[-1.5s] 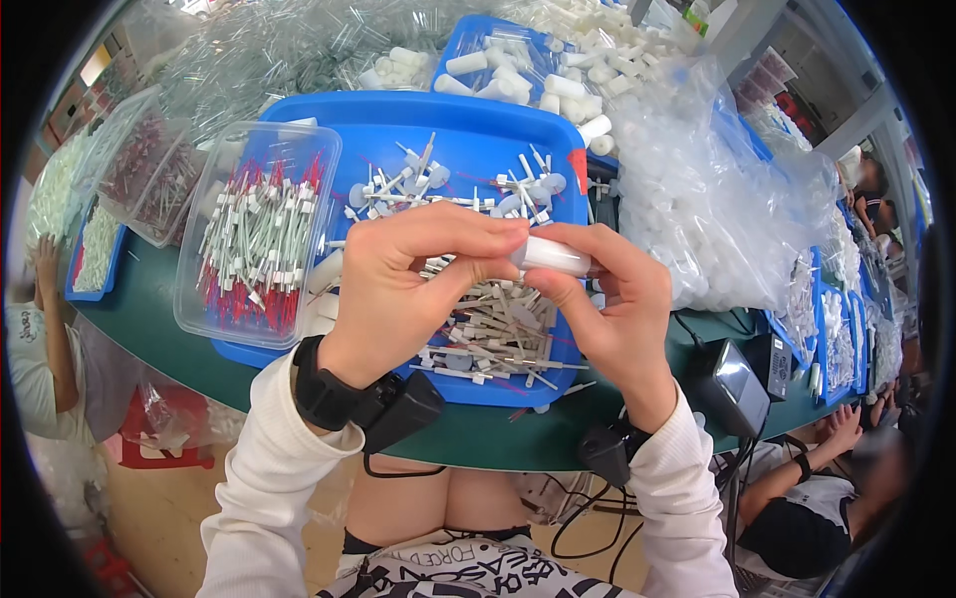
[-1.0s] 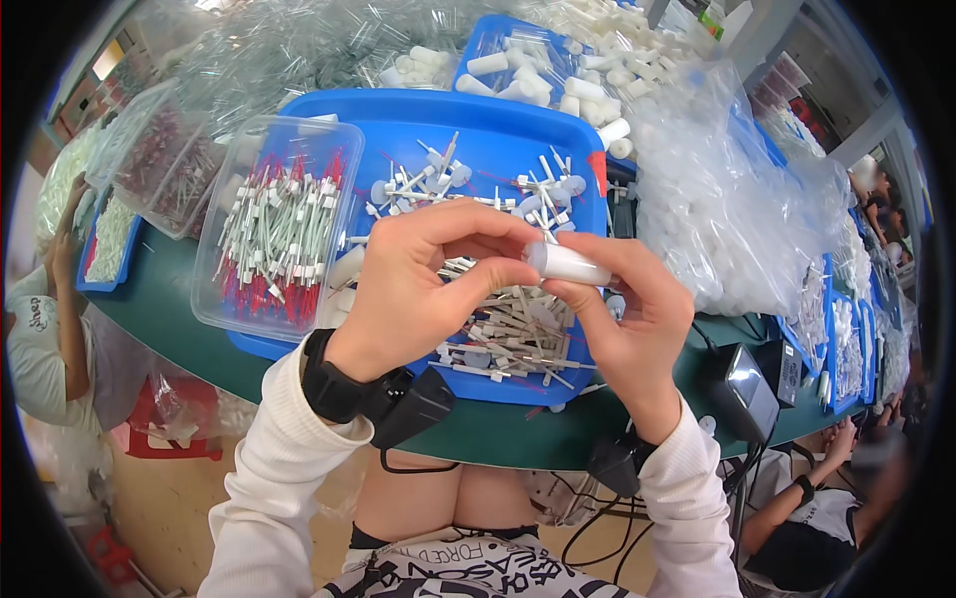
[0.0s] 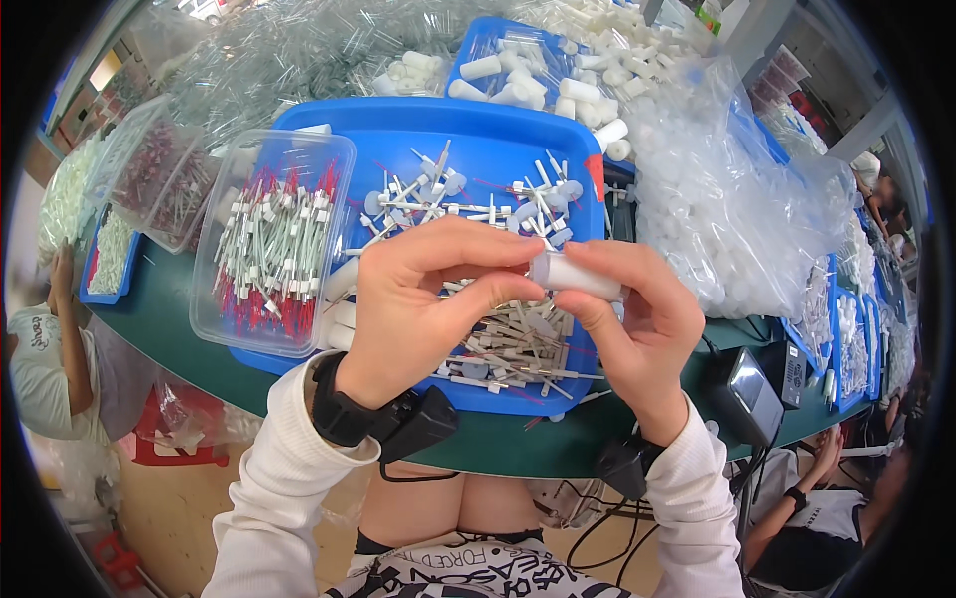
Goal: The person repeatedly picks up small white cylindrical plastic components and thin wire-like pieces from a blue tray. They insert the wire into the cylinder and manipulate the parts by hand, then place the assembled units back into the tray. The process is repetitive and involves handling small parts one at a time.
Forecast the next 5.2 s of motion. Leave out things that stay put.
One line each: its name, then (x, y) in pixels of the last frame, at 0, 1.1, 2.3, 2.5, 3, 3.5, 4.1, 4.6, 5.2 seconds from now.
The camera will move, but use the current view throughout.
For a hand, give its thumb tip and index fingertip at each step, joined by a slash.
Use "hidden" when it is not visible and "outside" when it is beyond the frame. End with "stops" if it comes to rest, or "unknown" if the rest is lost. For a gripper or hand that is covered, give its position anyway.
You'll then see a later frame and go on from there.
white cylinder in clear capped tube: (577, 277) (578, 280) (632, 304) (635, 305) (616, 314) (625, 305) (589, 293) (598, 303) (624, 301)
left hand: (516, 292)/(530, 251) (524, 291)/(539, 244) (516, 241)/(540, 244) (504, 232)/(537, 245) (500, 231)/(537, 252) (497, 226)/(536, 253) (497, 227)/(532, 245) (531, 266)/(545, 251) (526, 261)/(543, 253)
right hand: (564, 298)/(579, 252) (567, 304)/(580, 264) (665, 256)/(621, 324) (672, 263)/(629, 325) (643, 256)/(605, 308) (639, 270)/(608, 275) (596, 276)/(553, 282) (622, 254)/(579, 304) (646, 259)/(621, 306)

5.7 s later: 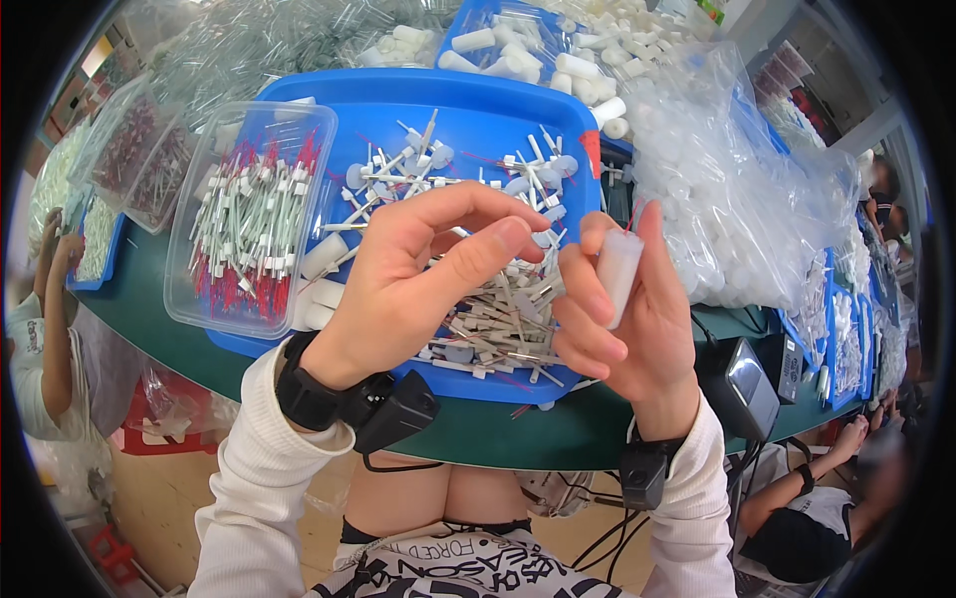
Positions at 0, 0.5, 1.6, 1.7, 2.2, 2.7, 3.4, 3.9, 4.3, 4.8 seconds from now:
white cylinder in clear capped tube: (617, 275) (625, 285) (587, 269) (579, 247) (559, 221) (571, 284) (661, 274) hidden hidden hidden
left hand: (513, 233)/(536, 228) (509, 230)/(536, 225) (520, 283)/(546, 222) (513, 266)/(538, 208) (501, 243)/(516, 182) (536, 299)/(553, 193) (520, 241)/(534, 202) (386, 564)/(360, 528) (401, 570)/(382, 546) (366, 510)/(360, 488)
right hand: (649, 209)/(597, 236) (642, 235)/(626, 292) (567, 293)/(607, 210) (633, 277)/(655, 192) (612, 243)/(607, 224) (571, 300)/(566, 283) (686, 235)/(666, 313) (401, 546)/(433, 524) (344, 430)/(344, 410) (485, 341)/(482, 334)

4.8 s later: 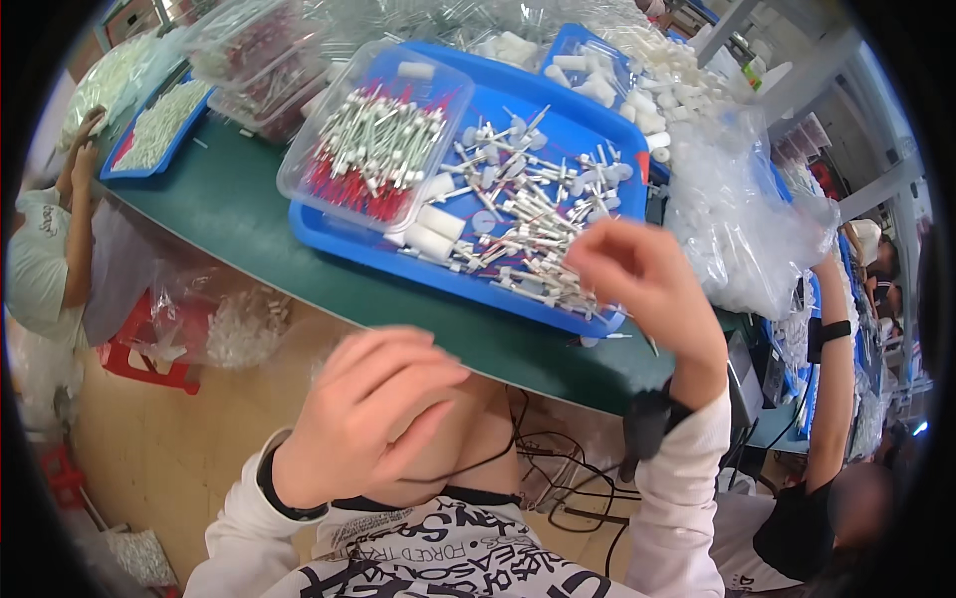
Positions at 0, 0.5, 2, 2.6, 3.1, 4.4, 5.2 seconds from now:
white cylinder: hidden hidden (658, 204) (664, 198) (687, 196) (661, 209) (647, 193)
wired stem with grey cap: hidden hidden (614, 178) (611, 151) (636, 181) (632, 196) (623, 183)
left hand: (443, 402)/(454, 370) (606, 113)/(583, 67) (615, 185)/(623, 173) (612, 170)/(609, 138) (619, 198)/(624, 185) (618, 205)/(631, 179) (630, 199)/(632, 167)
right hand: (581, 265)/(573, 265) (612, 184)/(619, 181) (645, 218)/(650, 188) (665, 216)/(669, 183) (689, 213)/(698, 181) (656, 221)/(679, 175) (656, 220)/(664, 191)

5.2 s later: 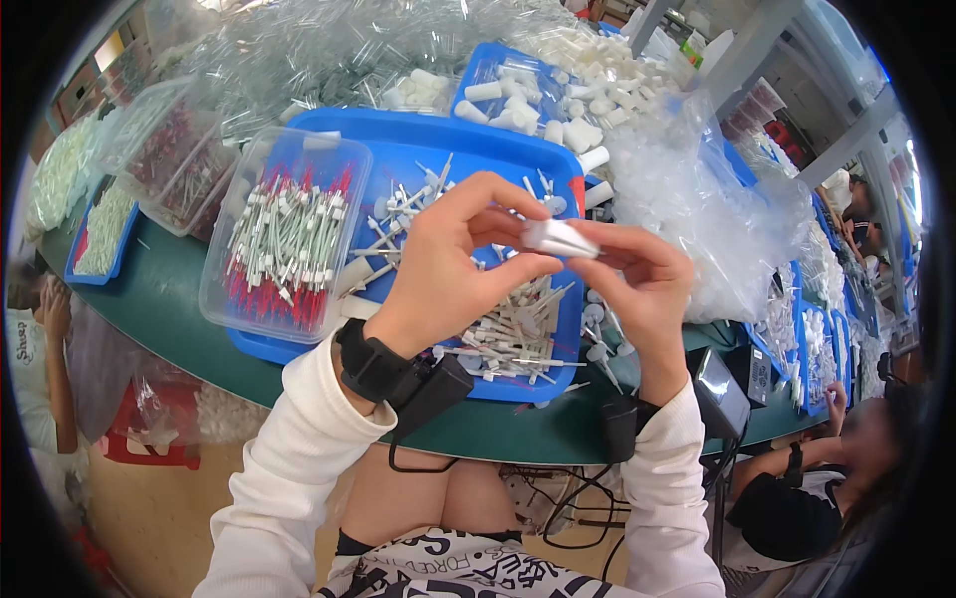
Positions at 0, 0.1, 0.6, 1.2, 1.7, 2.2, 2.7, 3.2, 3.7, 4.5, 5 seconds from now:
white cylinder: (565, 239) (517, 209) (519, 206) (528, 226) (537, 256) (584, 256) (582, 262) (589, 269) (587, 255) (586, 265) (582, 273)
wired stem with grey cap: (535, 235) (483, 209) (482, 206) (492, 222) (505, 247) (553, 249) (552, 254) (559, 265) (554, 249) (555, 250) (551, 266)
clear plastic tube: hidden hidden hidden (594, 242) (584, 261) (589, 257) (585, 263) (590, 269) (588, 257) (587, 266) (583, 273)
left hand: (544, 253)/(539, 217) (526, 228)/(509, 190) (517, 216)/(515, 188) (533, 235)/(529, 209) (537, 258)/(542, 234) (532, 262)/(548, 232) (527, 261)/(549, 239) (524, 272)/(549, 252) (538, 269)/(551, 231) (540, 271)/(553, 227) (534, 287)/(552, 244)
right hand: (581, 265)/(585, 229) (574, 199)/(562, 175) (578, 80)/(604, 81) (565, 260)/(584, 223) (556, 275)/(572, 239) (569, 271)/(576, 233) (563, 276)/(576, 244) (568, 279)/(583, 247) (569, 274)/(583, 231) (570, 280)/(585, 246) (570, 283)/(576, 245)

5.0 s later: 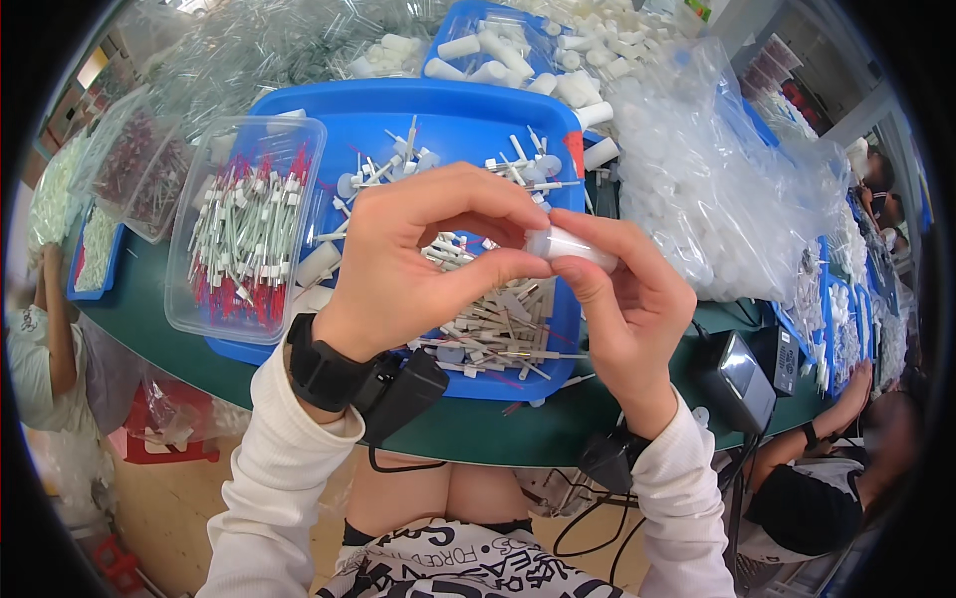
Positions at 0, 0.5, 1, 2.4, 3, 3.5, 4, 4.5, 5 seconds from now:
white cylinder: (577, 250) (588, 236) (582, 238) (627, 255) (576, 288) (566, 303) (568, 299) (569, 308) (582, 317)
wired stem with grey cap: (538, 242) (543, 222) (543, 222) hidden (584, 260) (575, 267) (575, 261) (568, 265) (588, 297)
clear plastic tube: (578, 250) (591, 238) (584, 240) (627, 255) (575, 291) (566, 306) (566, 302) (569, 312) (581, 319)
left hand: (518, 269)/(535, 216) (526, 245)/(545, 192) (521, 241)/(526, 207) (536, 226)/(542, 208) (546, 298)/(569, 249) (545, 301)/(570, 254) (547, 303)/(566, 250) (541, 302)/(575, 260) (545, 317)/(581, 283)
right hand: (563, 263)/(569, 216) (566, 250)/(576, 199) (557, 255)/(569, 208) (673, 212)/(619, 284) (638, 215)/(523, 278) (603, 241)/(538, 301) (598, 241)/(544, 310) (609, 226)/(541, 337) (607, 267)/(561, 346)

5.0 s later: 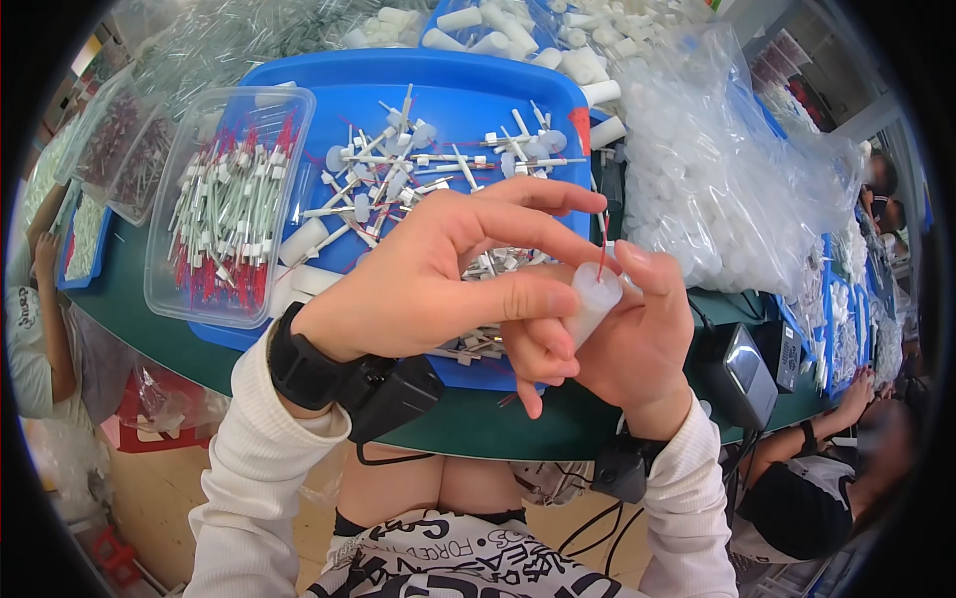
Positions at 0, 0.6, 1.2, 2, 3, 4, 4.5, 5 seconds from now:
white cylinder: (590, 303) (561, 293) (561, 250) (298, 428) hidden hidden hidden hidden
wired stem with grey cap: (597, 283) (561, 255) (535, 216) hidden hidden hidden hidden hidden
clear plastic tube: (589, 306) (561, 298) (563, 253) (298, 428) hidden hidden hidden hidden
wired stem with grey cap: hidden hidden hidden hidden (536, 155) (491, 135) (537, 131) (557, 182)
white cylinder: hidden hidden hidden hidden hidden (568, 52) (642, 170) (641, 200)
left hand: (549, 303)/(589, 266) (550, 307)/(597, 255) (536, 251)/(567, 206) (290, 424)/(290, 428) (527, 129)/(523, 94) (495, 155)/(490, 132) (519, 148)/(530, 147) (532, 195)/(542, 169)
right hand: (619, 250)/(567, 336) (636, 215)/(514, 285) (645, 202)/(543, 240) (587, 228)/(562, 228) (552, 171)/(537, 176) (574, 54)/(568, 40) (620, 175)/(614, 136) (619, 216)/(618, 169)

